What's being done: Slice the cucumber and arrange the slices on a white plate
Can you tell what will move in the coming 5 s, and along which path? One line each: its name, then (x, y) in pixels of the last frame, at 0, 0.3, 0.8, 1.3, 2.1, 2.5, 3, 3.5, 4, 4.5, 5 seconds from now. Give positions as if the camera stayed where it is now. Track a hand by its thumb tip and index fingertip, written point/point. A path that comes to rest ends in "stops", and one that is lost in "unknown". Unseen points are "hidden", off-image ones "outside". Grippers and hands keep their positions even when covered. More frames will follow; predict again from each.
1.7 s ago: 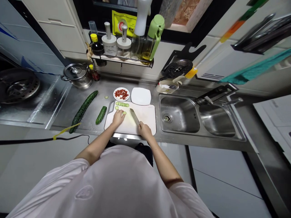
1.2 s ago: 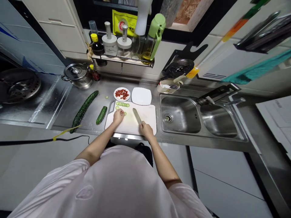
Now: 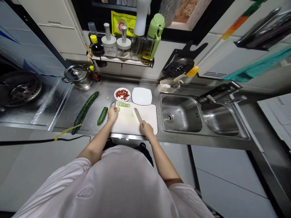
kitchen knife: (139, 117) (139, 117) (139, 117) (139, 117) (139, 117) (139, 117) (134, 122) (134, 121) stops
cucumber slice: (129, 105) (129, 105) (129, 105) (129, 106) (127, 112) stops
left hand: (116, 110)/(117, 109) (116, 110)/(117, 109) (120, 110)/(121, 107) (128, 108)/(129, 105) (126, 113)/(126, 111) (126, 115)/(125, 113) stops

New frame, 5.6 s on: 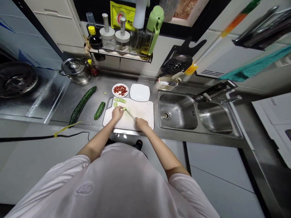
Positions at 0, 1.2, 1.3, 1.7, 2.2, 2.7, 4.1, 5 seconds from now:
kitchen knife: (131, 116) (131, 115) (131, 116) (131, 116) (130, 114) (133, 117) (140, 114) (139, 113)
cucumber slice: (125, 109) (125, 109) (124, 109) (124, 109) (124, 109) (125, 109) (115, 105) hidden
left hand: (123, 111)/(123, 109) (123, 110)/(123, 109) (122, 110)/(123, 109) (123, 110)/(123, 109) (123, 110)/(123, 109) (124, 110)/(123, 108) (114, 108)/(114, 105) (124, 103)/(124, 101)
right hand: (138, 123)/(136, 121) (137, 122)/(135, 120) (139, 123)/(136, 122) (138, 123)/(136, 122) (137, 121)/(134, 120) (139, 124)/(138, 124) (142, 123)/(142, 121) (142, 123)/(142, 121)

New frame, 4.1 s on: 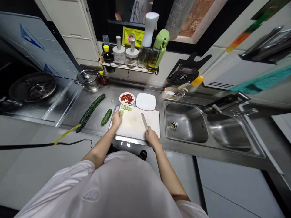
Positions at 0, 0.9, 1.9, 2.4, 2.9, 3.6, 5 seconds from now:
kitchen knife: (145, 122) (145, 122) (145, 122) (145, 122) (138, 126) (137, 127) (137, 124)
cucumber slice: (130, 110) (130, 109) (132, 118) stops
left hand: (120, 115)/(120, 113) (130, 110)/(130, 109) (131, 116)/(133, 116) (129, 116)/(130, 115) stops
right hand: (148, 132)/(147, 130) (148, 132)/(147, 130) (148, 132)/(147, 130) (148, 132)/(147, 130) (142, 136)/(142, 134) (142, 136)/(141, 134) (143, 133)/(140, 130)

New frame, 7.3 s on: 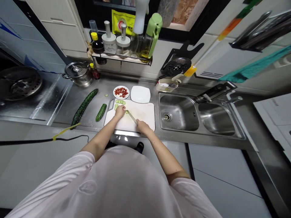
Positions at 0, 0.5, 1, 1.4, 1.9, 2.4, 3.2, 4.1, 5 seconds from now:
kitchen knife: (133, 118) (133, 117) (134, 119) (135, 121) (141, 118) (142, 116) stops
cucumber slice: (127, 112) (127, 111) (127, 112) (127, 112) (127, 111) (128, 112) (115, 109) hidden hidden
left hand: (125, 110)/(125, 109) (125, 110)/(125, 109) (125, 110)/(125, 109) (124, 110)/(125, 109) (126, 112)/(127, 111) (126, 112)/(127, 112) (114, 111)/(115, 109) (123, 105)/(123, 101) (126, 108)/(125, 106)
right hand: (139, 125)/(137, 124) (138, 126)/(136, 124) (139, 127)/(137, 125) (141, 130)/(139, 128) (143, 126)/(143, 125) stops

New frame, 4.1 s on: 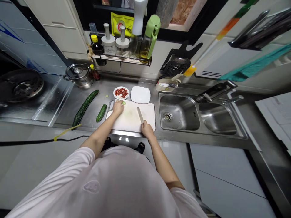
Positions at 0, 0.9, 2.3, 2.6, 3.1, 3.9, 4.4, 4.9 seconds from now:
kitchen knife: (140, 116) (140, 116) (134, 119) stops
cucumber slice: (124, 103) (127, 108) (128, 111) stops
left hand: (123, 105)/(123, 102) (126, 108)/(126, 107) (126, 112)/(127, 110) stops
right hand: (143, 124)/(143, 124) (143, 124)/(143, 124) (138, 126)/(138, 126) (139, 126)/(138, 126) (139, 127)/(138, 125) (139, 124)/(137, 123) stops

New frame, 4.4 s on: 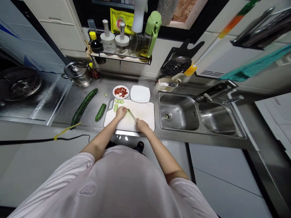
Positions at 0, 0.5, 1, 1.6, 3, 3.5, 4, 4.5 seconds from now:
kitchen knife: (133, 117) (134, 117) (132, 116) (135, 119) (135, 120) (139, 118) (140, 115) (140, 115)
right hand: (138, 124)/(137, 122) (138, 124)/(137, 123) (138, 123)/(136, 122) (141, 128)/(139, 126) (140, 128)/(138, 127) (142, 126)/(142, 125) (142, 122)/(143, 122) (142, 122)/(142, 122)

